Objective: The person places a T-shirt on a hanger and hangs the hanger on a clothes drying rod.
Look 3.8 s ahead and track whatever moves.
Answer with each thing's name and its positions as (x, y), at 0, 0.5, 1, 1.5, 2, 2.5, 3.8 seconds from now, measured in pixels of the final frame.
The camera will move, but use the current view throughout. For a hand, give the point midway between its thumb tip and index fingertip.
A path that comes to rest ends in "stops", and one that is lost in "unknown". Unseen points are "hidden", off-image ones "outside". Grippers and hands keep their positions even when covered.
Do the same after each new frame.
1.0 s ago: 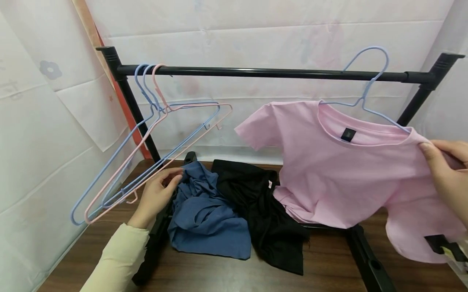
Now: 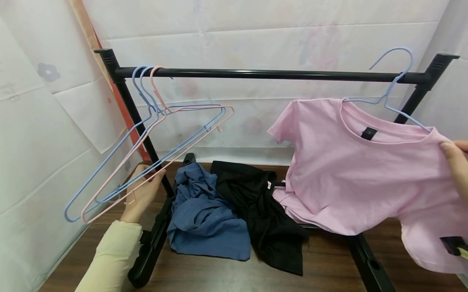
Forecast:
pink T-shirt: (360, 173) (359, 178) (359, 181) (357, 182) (355, 183) stops
blue wire hanger: (386, 100) (382, 109) (378, 116) stops
right hand: (444, 143) (440, 151) (435, 158) (430, 160) (417, 145) (343, 147) (196, 147)

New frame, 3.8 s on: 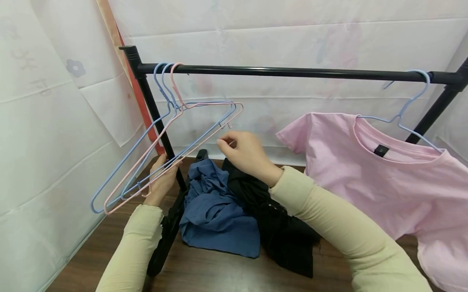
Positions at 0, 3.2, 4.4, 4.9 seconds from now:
pink wire hanger: (177, 139) (187, 125) (233, 154) (249, 158)
right hand: (210, 143) (159, 138) (216, 173) (242, 181)

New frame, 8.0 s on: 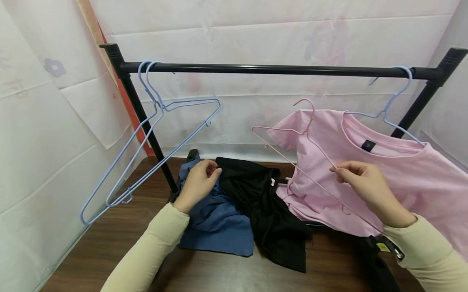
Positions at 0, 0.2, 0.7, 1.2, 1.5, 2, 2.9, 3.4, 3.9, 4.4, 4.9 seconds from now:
black T-shirt: (265, 208) (265, 208) (265, 208) (265, 208) (266, 210) (266, 210) (267, 211) (270, 213) (268, 212) (268, 217) (268, 217)
left hand: (213, 169) (227, 170) (252, 178) (255, 188) (252, 188) (251, 184) (251, 183) (252, 216) (247, 236) (265, 197) (276, 188)

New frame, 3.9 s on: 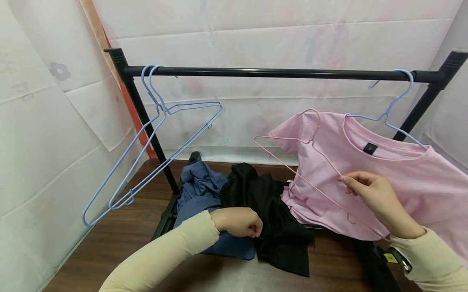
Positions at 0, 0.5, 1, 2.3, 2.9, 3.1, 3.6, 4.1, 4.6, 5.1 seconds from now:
pink wire hanger: (316, 170) (316, 169) (316, 170) (314, 170) (318, 170) (317, 170) (319, 170) (314, 173) (312, 175) (307, 177)
black T-shirt: (271, 215) (270, 220) (270, 220) (269, 219) (268, 216) (267, 214) (265, 209) (262, 207) stops
left hand: (249, 238) (267, 199) (278, 190) (266, 190) (257, 170) (253, 165) (239, 158) (230, 153) (226, 149) (229, 146)
right hand: (334, 180) (335, 181) (335, 181) (333, 183) (340, 184) (341, 184) (345, 184) (344, 189) (344, 192) (338, 193)

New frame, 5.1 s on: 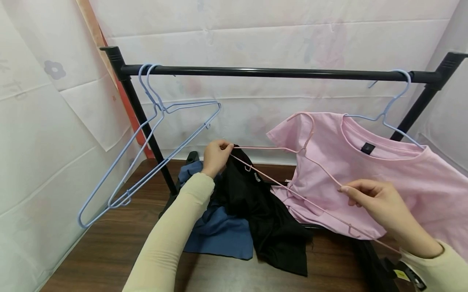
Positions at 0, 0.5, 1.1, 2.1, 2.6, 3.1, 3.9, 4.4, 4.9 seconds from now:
pink wire hanger: (306, 177) (302, 174) (295, 168) (282, 165) (279, 165) (279, 165) (276, 165) (275, 165) (271, 161)
left hand: (227, 146) (235, 143) (246, 139) (259, 139) (266, 146) (261, 134) (263, 143) (262, 142) (258, 139)
right hand: (336, 192) (330, 188) (322, 181) (307, 178) (304, 178) (304, 177) (303, 177) (303, 174) (305, 164)

